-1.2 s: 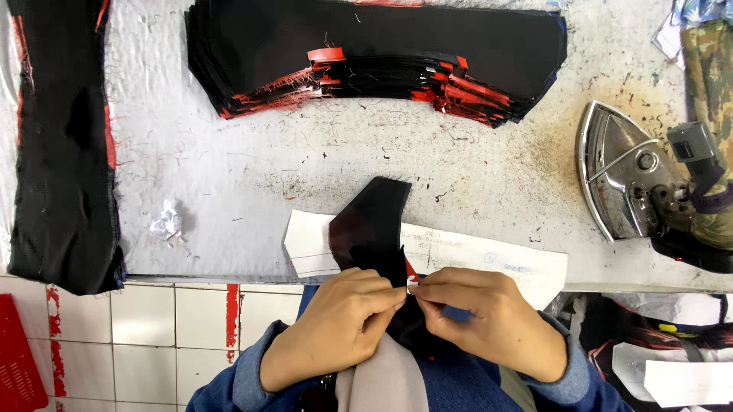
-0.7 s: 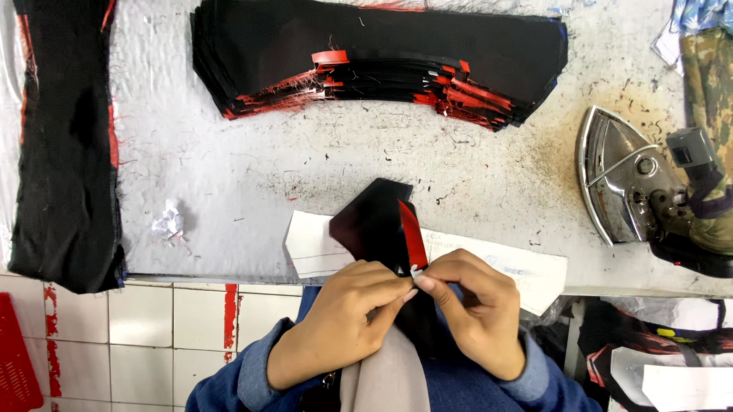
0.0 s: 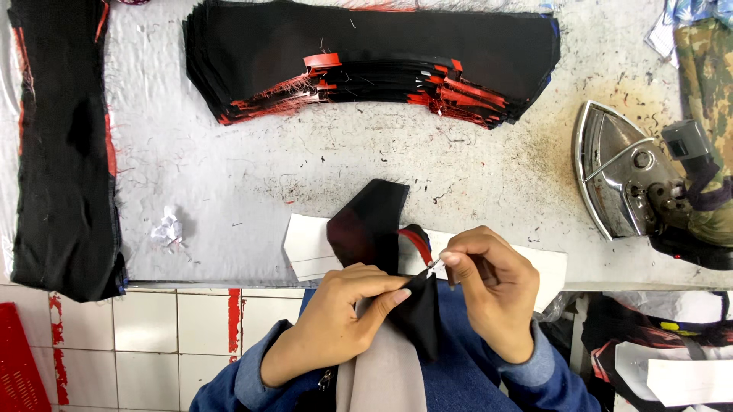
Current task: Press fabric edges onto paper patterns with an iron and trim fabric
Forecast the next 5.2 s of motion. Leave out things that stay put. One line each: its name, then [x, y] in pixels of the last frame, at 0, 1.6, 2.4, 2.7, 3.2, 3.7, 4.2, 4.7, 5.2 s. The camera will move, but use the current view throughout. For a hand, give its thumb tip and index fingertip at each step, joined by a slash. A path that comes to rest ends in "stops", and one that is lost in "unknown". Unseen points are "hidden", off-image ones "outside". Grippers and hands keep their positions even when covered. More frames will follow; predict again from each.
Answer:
black fabric collar piece with red marks: [392, 257] [398, 230] [420, 237] [417, 236] [395, 230] [406, 234] [400, 231] [405, 233] [412, 236]
left hand: [407, 293]/[418, 289] [455, 243]/[445, 245] [423, 263]/[418, 266] [419, 269]/[414, 244] [402, 259]/[398, 263] [400, 263]/[407, 260] [401, 270]/[407, 268] [394, 267]/[397, 266] [413, 282]/[413, 281]
right hand: [447, 249]/[447, 261] [328, 325]/[322, 318] [459, 275]/[459, 271] [464, 253]/[461, 249] [499, 222]/[488, 228] [429, 262]/[431, 242] [430, 271]/[428, 265] [442, 293]/[439, 275] [441, 279]/[441, 279]

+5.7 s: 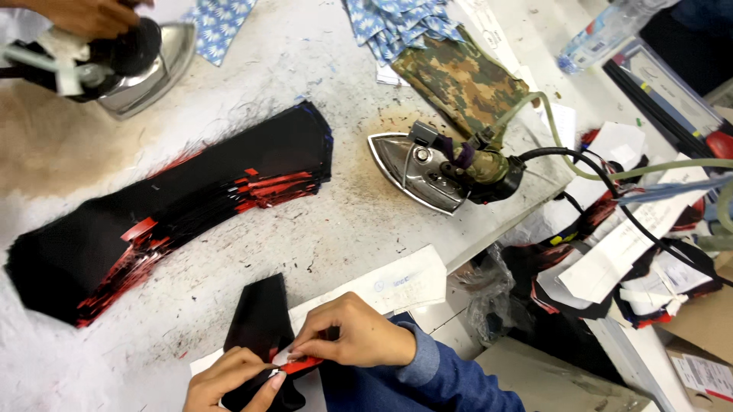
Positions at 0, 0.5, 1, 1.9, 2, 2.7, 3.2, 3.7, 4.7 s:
black fabric collar piece with red marks: [266, 341] [224, 354] [220, 361] [239, 293] [252, 294] [257, 291] [245, 278] [245, 279] [230, 294]
left hand: [283, 371]/[283, 374] [236, 398]/[228, 397] [275, 386]/[285, 379] [116, 379]/[141, 363] [105, 391]/[125, 374] [127, 337]/[127, 335] [130, 353]/[119, 336] [119, 338]/[103, 336] [241, 288]/[237, 286]
right hand: [291, 350]/[291, 352] [475, 215]/[482, 209] [309, 355]/[295, 291] [394, 254]/[381, 245] [410, 254]/[394, 234] [375, 233]/[388, 233] [360, 205]/[373, 204] [370, 202]/[381, 199] [330, 279]/[327, 277]

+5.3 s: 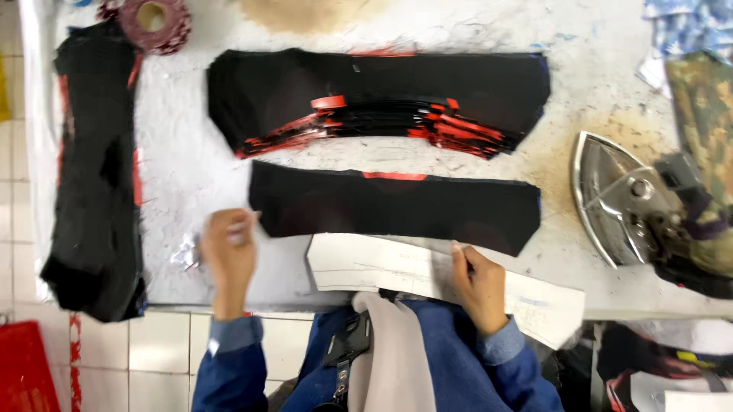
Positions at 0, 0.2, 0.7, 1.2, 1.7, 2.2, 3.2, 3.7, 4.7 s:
white paper collar pattern: [441, 275] [445, 274] [435, 268] [416, 248] [416, 199] [413, 199] [389, 204] [388, 204] [396, 201]
left hand: [254, 218]/[252, 218] [163, 271]/[148, 252] [315, 263]/[298, 255] [273, 254]/[273, 252] [258, 211]/[249, 205] [274, 201]/[257, 200] [294, 205]/[257, 196] [288, 206]/[260, 199] [284, 215]/[273, 205]
right hand: [457, 250]/[456, 269] [444, 253]/[446, 280] [564, 303]/[540, 276] [560, 265]/[568, 255] [530, 209]/[540, 196] [528, 210]/[541, 195] [501, 218]/[526, 217] [502, 220]/[539, 204] [477, 251]/[479, 231]

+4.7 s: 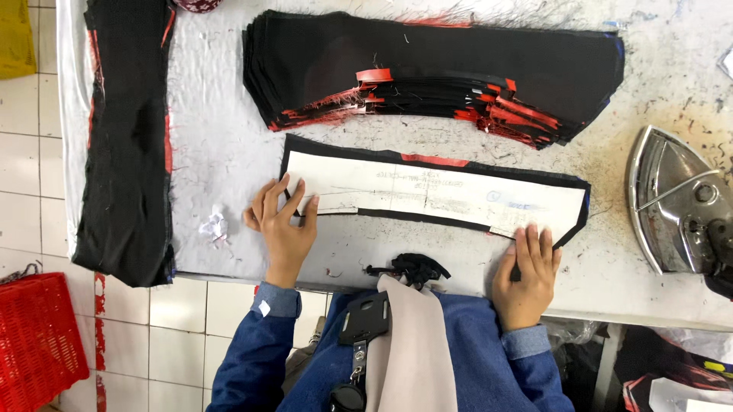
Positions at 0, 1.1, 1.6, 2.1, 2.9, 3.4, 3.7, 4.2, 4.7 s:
thread snips with black cord: [410, 269] [410, 269] [395, 270] [451, 277] [461, 230] [474, 263] [476, 256] stops
left hand: [315, 196]/[305, 185] [316, 197]/[308, 188] [309, 196]/[302, 185] [290, 190]/[290, 178] [365, 212]/[377, 200] [449, 224]/[465, 215] [475, 230]/[493, 216] [472, 230]/[497, 223] [472, 231]/[497, 224]
right hand: [512, 249]/[518, 228] [520, 251]/[529, 232] [385, 287]/[385, 259] [445, 267]/[445, 257] [456, 235]/[487, 223] [487, 266]/[476, 258] [495, 252]/[471, 259] [490, 242]/[467, 256] [493, 238]/[468, 254]

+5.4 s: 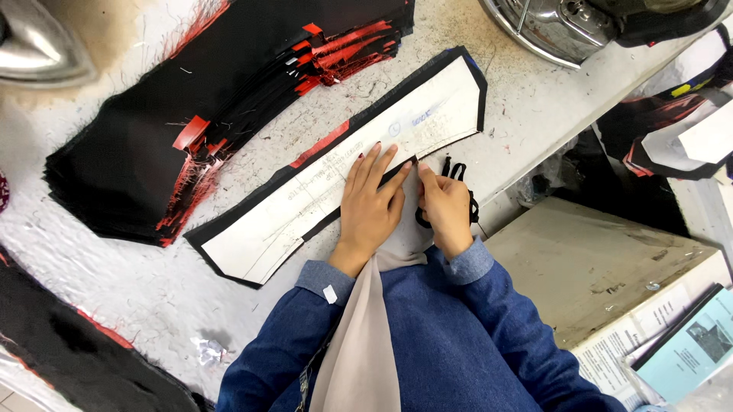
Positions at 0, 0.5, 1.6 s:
thread snips with black cord: [424, 181] [430, 189] [316, 257]
left hand: [399, 182]/[412, 164] [373, 202]/[398, 190] [282, 246]/[264, 227]
right hand: [422, 169]/[416, 195] [425, 180]/[414, 205] [311, 251]/[324, 275]

